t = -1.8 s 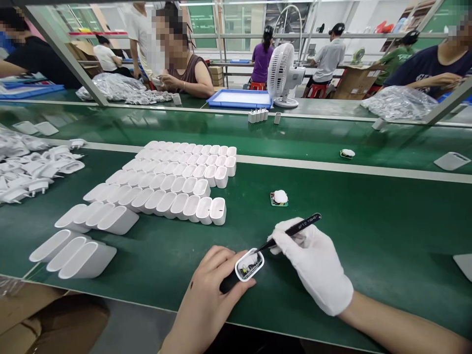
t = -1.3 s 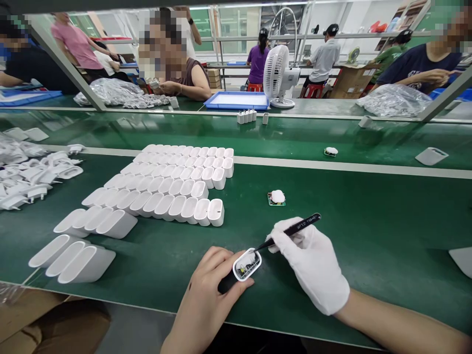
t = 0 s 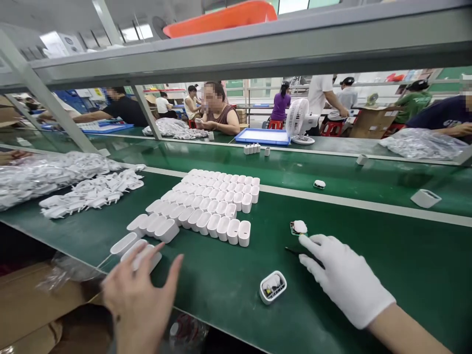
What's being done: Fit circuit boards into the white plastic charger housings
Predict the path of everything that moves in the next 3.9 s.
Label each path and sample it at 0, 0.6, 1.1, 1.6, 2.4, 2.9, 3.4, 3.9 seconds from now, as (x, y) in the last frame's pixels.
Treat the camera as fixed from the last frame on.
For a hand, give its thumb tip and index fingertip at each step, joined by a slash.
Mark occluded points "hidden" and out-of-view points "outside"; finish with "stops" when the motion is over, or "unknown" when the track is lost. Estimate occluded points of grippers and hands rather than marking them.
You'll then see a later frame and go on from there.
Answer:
black tweezers: (296, 253) (296, 253) (296, 253) (296, 253) (296, 253) (296, 253) (296, 253) (307, 263)
white charger housing with circuit board: (273, 287) (334, 190) (320, 184) stops
white charger housing: (148, 262) (194, 274) (231, 284) (242, 289) (251, 288) (254, 294) (254, 299) (257, 291)
circuit board with white pad: (319, 184) (319, 184) (295, 212) (273, 239) (278, 279) (276, 282) (271, 287) (266, 276)
right hand: (305, 256)/(299, 246) (334, 185)/(333, 190) (286, 180)/(299, 173) (288, 244)/(275, 229) (280, 302)/(279, 297) (277, 305)/(267, 301) (275, 318)/(261, 311) (319, 261)/(314, 266)

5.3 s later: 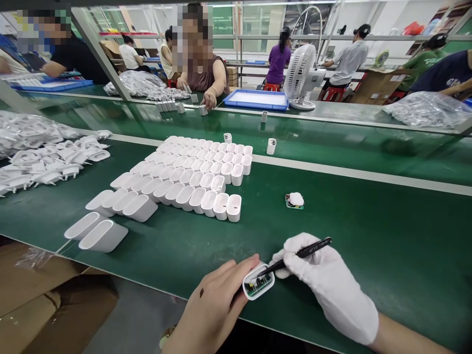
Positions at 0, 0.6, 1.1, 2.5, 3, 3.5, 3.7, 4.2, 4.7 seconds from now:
black tweezers: (295, 257) (291, 261) (307, 260) (311, 278) stops
white charger housing: (258, 281) (258, 283) (256, 279) hidden (299, 144) stops
white charger housing: (103, 236) (103, 236) (103, 236) hidden (242, 260) (247, 260) (256, 268) (254, 284) (257, 287)
circuit board with white pad: (294, 201) (294, 201) (294, 201) (294, 201) (299, 206) (281, 244) (282, 252) (265, 281) (260, 286)
right hand: (280, 251)/(286, 254) (274, 256)/(282, 263) (282, 253)/(291, 266) (333, 146)/(332, 141) (300, 216)/(297, 198) (283, 257)/(281, 229) (288, 265)/(286, 234) (277, 291)/(263, 288) (268, 293)/(261, 318)

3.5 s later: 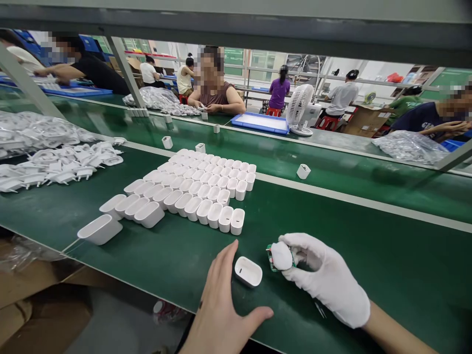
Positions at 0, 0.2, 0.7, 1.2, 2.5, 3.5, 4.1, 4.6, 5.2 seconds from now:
black tweezers: (310, 293) (310, 293) (310, 293) (310, 293) (310, 293) (305, 259) (295, 257) (306, 278) (290, 263)
white charger housing: (248, 271) (256, 280) (254, 296) (256, 298) (251, 289) (251, 284) (252, 284) (254, 288) (256, 291)
circuit board with white pad: (280, 257) (282, 264) (265, 289) (261, 292) (252, 291) (252, 286) (253, 286) (255, 291) (257, 293)
left hand: (251, 289)/(238, 242) (258, 290)/(254, 261) (248, 314)/(262, 258) (245, 315)/(261, 263) (243, 305)/(258, 266) (251, 292)/(254, 267) (250, 293)/(257, 268) (252, 294)/(259, 271) (252, 296)/(259, 270)
right hand: (282, 270)/(281, 244) (286, 276)/(285, 248) (276, 301)/(264, 296) (269, 301)/(262, 323) (266, 321)/(254, 307) (281, 262)/(288, 263) (273, 257)/(278, 265) (277, 281)/(286, 292) (269, 264)/(276, 275)

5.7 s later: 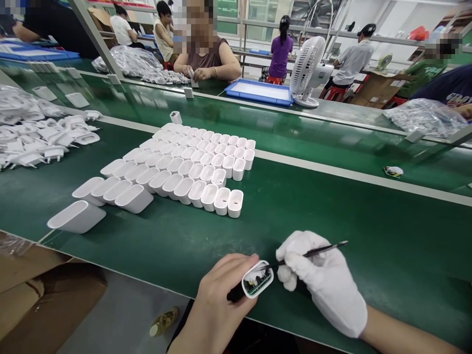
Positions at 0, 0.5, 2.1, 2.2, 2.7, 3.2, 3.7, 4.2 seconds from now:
black tweezers: (308, 254) (299, 258) (291, 256) stops
white charger housing: (257, 279) (258, 280) (351, 143) stops
white charger housing: (235, 203) (235, 203) (241, 251) (241, 253) (242, 246) (290, 203) (284, 203) (288, 207)
circuit board with white pad: (393, 171) (393, 171) hidden hidden (306, 253) (325, 197) (328, 193) (320, 195)
left hand: (254, 282)/(264, 260) (255, 284)/(265, 260) (241, 255)/(238, 221) (249, 250)/(237, 214) (244, 257)/(243, 228) (285, 219)/(300, 180) (276, 208)/(289, 183) (277, 213)/(294, 190)
right hand: (284, 253)/(287, 264) (266, 260)/(279, 272) (332, 154)/(335, 144) (332, 158)/(332, 153) (291, 262)/(299, 227) (307, 218)/(311, 195) (312, 214)/(304, 200) (302, 217)/(290, 201)

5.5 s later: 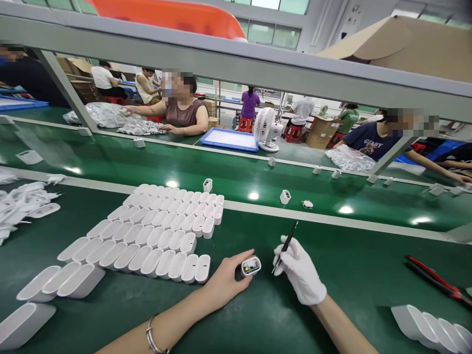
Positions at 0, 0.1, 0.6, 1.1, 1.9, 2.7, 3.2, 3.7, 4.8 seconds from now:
black tweezers: (285, 246) (285, 247) (276, 257) (276, 261) (288, 261) (285, 257) (282, 256) (283, 254) (278, 255)
white charger housing: (250, 266) (251, 267) (252, 267) (254, 278) (252, 267) stops
circuit board with white pad: (251, 266) (252, 267) (253, 267) (255, 278) (253, 269) stops
left hand: (249, 275)/(253, 250) (250, 279)/(256, 252) (250, 279)/(258, 254) (249, 285)/(267, 264) (252, 281)/(261, 261) stops
right hand: (278, 259)/(277, 249) (278, 252)/(278, 242) (281, 260)/(275, 256) (284, 258)/(279, 252) (279, 254)/(282, 257) (277, 251)/(279, 253) (273, 249)/(275, 252) (278, 249)/(279, 252) (270, 250)/(272, 255)

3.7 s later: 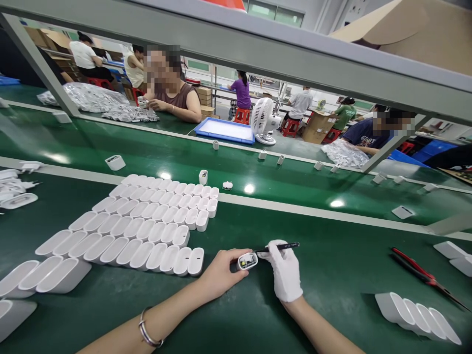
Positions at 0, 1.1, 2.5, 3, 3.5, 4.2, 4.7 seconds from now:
black tweezers: (277, 247) (272, 247) hidden hidden (279, 256) stops
white charger housing: (247, 261) (248, 261) hidden (228, 181) stops
white charger housing: (195, 261) (195, 261) hidden hidden hidden (236, 253) (239, 259)
circuit board with white pad: (227, 185) (227, 185) (227, 185) hidden hidden (249, 255) (254, 263)
left hand: (246, 272)/(256, 253) (246, 273)/(257, 253) (202, 262)/(209, 243) unknown
right hand: (272, 241)/(273, 244) (265, 243)/(266, 247) (255, 186)/(256, 181) unknown

